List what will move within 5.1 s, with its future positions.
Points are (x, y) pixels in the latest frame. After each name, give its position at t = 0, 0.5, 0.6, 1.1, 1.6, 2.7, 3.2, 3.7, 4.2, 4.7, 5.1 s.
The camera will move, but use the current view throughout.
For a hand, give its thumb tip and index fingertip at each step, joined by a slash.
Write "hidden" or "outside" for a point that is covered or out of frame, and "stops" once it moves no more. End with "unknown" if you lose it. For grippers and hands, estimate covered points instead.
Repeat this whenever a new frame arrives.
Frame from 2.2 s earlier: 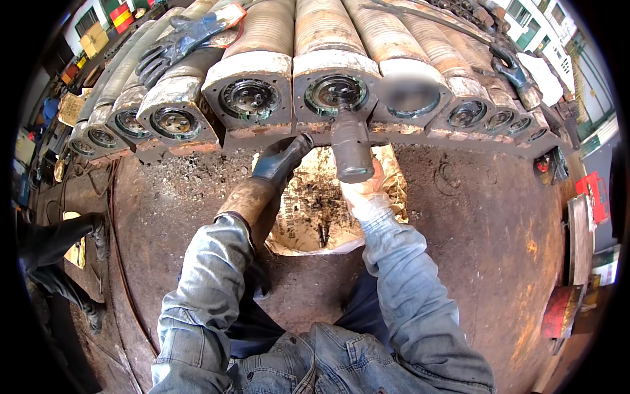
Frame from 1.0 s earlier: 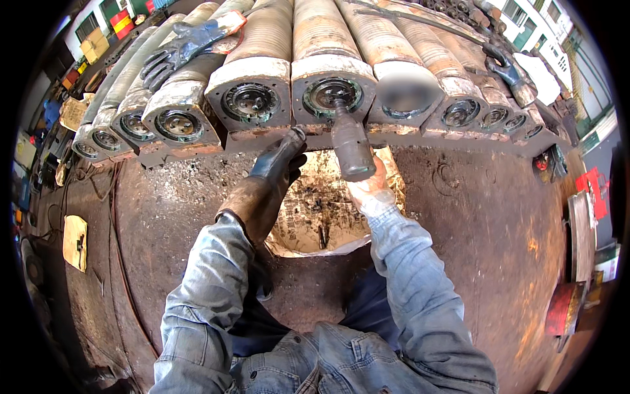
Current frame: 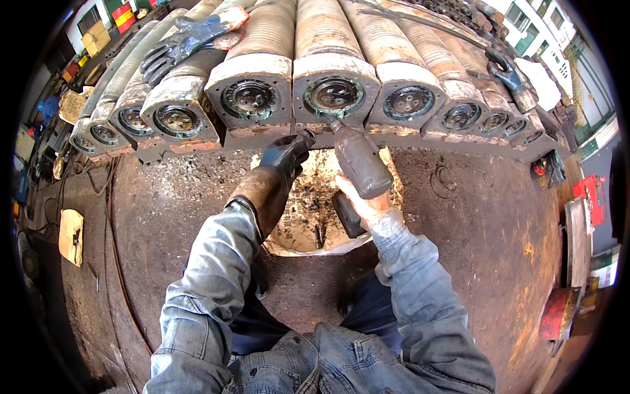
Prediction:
cordless impact wrench: (361, 163) (349, 146) (347, 146) (331, 146) (348, 158) (367, 141) (355, 143) (355, 139) (343, 177) (359, 148) (353, 139)
left hand: (310, 135)/(306, 138) (303, 134)/(304, 139) (300, 135)/(304, 140) (288, 138)/(298, 145) (288, 132)/(303, 135) (295, 137)/(292, 140) (296, 140)/(294, 142) (301, 132)/(305, 136) (301, 127)/(317, 129) (302, 138)/(298, 141) (297, 135)/(293, 136)
right hand: (336, 179)/(345, 163) (322, 157)/(329, 151) (320, 158)/(330, 148) (336, 150)/(331, 142) (326, 178)/(336, 159) (337, 150)/(342, 148) (364, 142)/(359, 133) (361, 147)/(359, 133) (322, 200)/(325, 169) (330, 163)/(336, 155) (324, 152)/(331, 145)

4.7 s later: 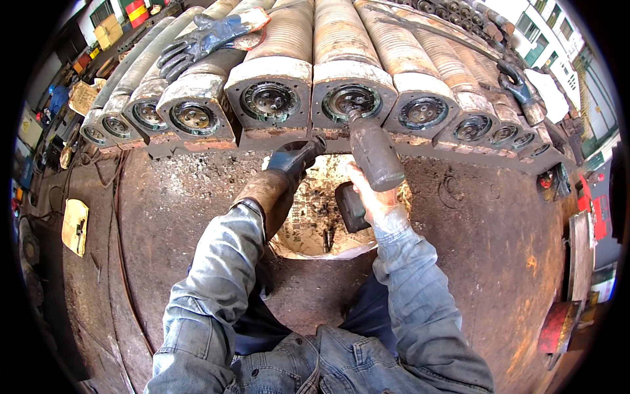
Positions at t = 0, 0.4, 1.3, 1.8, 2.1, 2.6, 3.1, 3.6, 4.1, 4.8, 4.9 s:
cordless impact wrench: (375, 156) (370, 146) (371, 158) (355, 189) (365, 179) (344, 165) (314, 137) (289, 145) (289, 143) (318, 171) (327, 179)
left hand: (320, 142)/(315, 145) (315, 140)/(310, 140) (310, 134)/(317, 137) (308, 135)/(333, 141) (311, 147)/(312, 147) (300, 156)/(296, 156) (261, 158)/(263, 158) (246, 161)/(249, 160) (228, 160)/(239, 158) (256, 139)/(275, 144) (268, 134)/(291, 140)
right hand: (347, 169)/(352, 161) (341, 157)/(347, 151) (357, 171)/(358, 157) (336, 209)/(339, 181) (344, 204)/(348, 182) (320, 185)/(326, 168) (287, 157)/(293, 153) (284, 157)/(291, 145) (298, 149)/(289, 141) (301, 191)/(306, 172) (307, 200)/(312, 179)

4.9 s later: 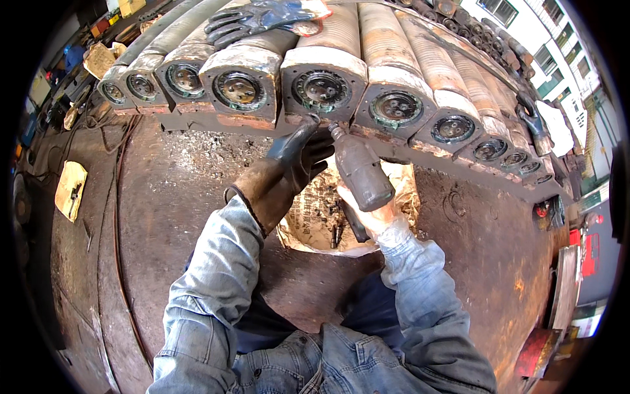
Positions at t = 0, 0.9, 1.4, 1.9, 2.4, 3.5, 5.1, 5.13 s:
cordless impact wrench: (362, 173) (364, 156) (335, 141) (333, 141) (318, 142) (349, 182) (311, 135) (313, 135)
left hand: (315, 121)/(332, 131) (327, 125)/(321, 131) (293, 128)/(298, 136) (274, 130)/(285, 137) (263, 128)/(276, 134) (317, 118)/(339, 128) (254, 124)/(277, 138) (253, 124)/(276, 138)
right hand: (340, 191)/(347, 172) (341, 167)/(347, 154) (317, 151)/(322, 141) (316, 145)/(319, 141) (321, 144)/(319, 137) (337, 201)/(340, 171) (301, 146)/(317, 133) (302, 146)/(319, 133)

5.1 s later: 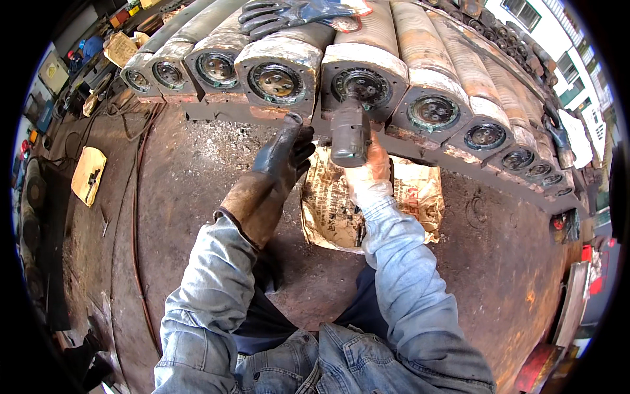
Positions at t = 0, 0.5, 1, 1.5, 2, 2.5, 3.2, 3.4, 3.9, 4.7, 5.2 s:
cordless impact wrench: (349, 133) (356, 132) (382, 167) (384, 168) (397, 149) (377, 128) (358, 127) (364, 127) (385, 190) (474, 193) (490, 196)
left hand: (291, 119)/(311, 134) (292, 113)/(312, 130) (331, 106)/(355, 121) (334, 115)/(353, 119) (350, 130)/(344, 133) (333, 127)/(335, 135) (300, 125)/(315, 132) (305, 123)/(319, 131) (349, 123)/(370, 138) (385, 165)/(381, 158) (331, 179)/(319, 178)
right hand: (338, 144)/(355, 132) (349, 145)/(359, 133) (355, 189)/(362, 155) (360, 193)/(365, 151) (364, 166)/(373, 151) (349, 138)/(356, 131) (349, 138)/(366, 125) (361, 141)/(369, 127) (374, 212)/(376, 186) (442, 206)/(450, 189) (461, 208)/(468, 184)

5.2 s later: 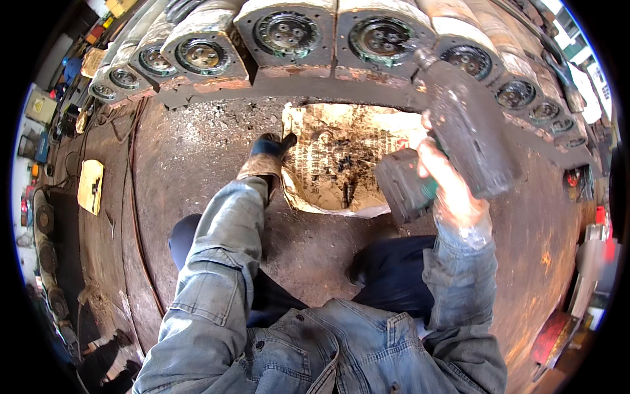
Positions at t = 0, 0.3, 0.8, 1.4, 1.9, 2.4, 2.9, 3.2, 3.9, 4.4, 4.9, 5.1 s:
cordless impact wrench: (467, 133) (456, 132) (434, 128) (419, 124) (404, 116) (378, 105) (377, 100) (344, 113) (262, 163) (268, 189) (244, 173) (215, 181)
grease-stained brown paper sack: (349, 158) (349, 158) (352, 152) (356, 154) (311, 151) (262, 152) (258, 156) stops
left hand: (297, 139)/(288, 140) (286, 167)/(278, 168) (291, 175)/(285, 173) (292, 168)/(285, 167) (240, 162)/(234, 163) (194, 162)/(190, 158) (145, 182)/(139, 177) (142, 243)/(136, 237) (242, 288)/(235, 281) (273, 292)/(268, 287) (247, 258)/(245, 254) (203, 258)/(201, 256)
right hand: (424, 152)/(433, 120) (414, 150)/(423, 124) (394, 155)/(402, 130) (372, 146)/(392, 117) (356, 144)/(375, 112) (333, 137)/(357, 98) (334, 129)/(343, 100) (308, 144)/(302, 104) (255, 177)/(241, 159) (245, 192)/(243, 178) (242, 164)/(236, 172) (214, 174)/(214, 174)

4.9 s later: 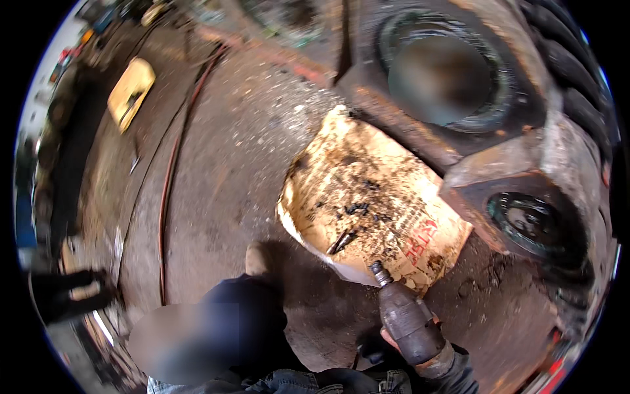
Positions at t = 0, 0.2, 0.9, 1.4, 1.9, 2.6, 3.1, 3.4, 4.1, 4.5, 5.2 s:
cordless impact wrench: (409, 321) (391, 343) (392, 379) (415, 344) (451, 338) (485, 300) (473, 261) (471, 263) (401, 329) (391, 317) (474, 292)
left hand: (308, 316)/(303, 305) (250, 287)/(246, 277) (203, 243)/(205, 232) (117, 72)/(183, 69) (259, 136)/(361, 219) (362, 143)/(424, 211) (370, 153)/(408, 210) (383, 158)/(410, 210) (426, 221)/(428, 256) (414, 216)/(428, 225) (396, 143)/(397, 148)
right hand: (413, 308)/(390, 297) (394, 335)/(380, 313) (351, 363)/(369, 352) (379, 339)/(409, 327) (435, 315)/(431, 307) (465, 281)/(463, 264) (474, 267)/(476, 247) (450, 259)/(467, 252) (350, 322)/(371, 309) (336, 315)/(372, 291) (441, 272)/(449, 258)

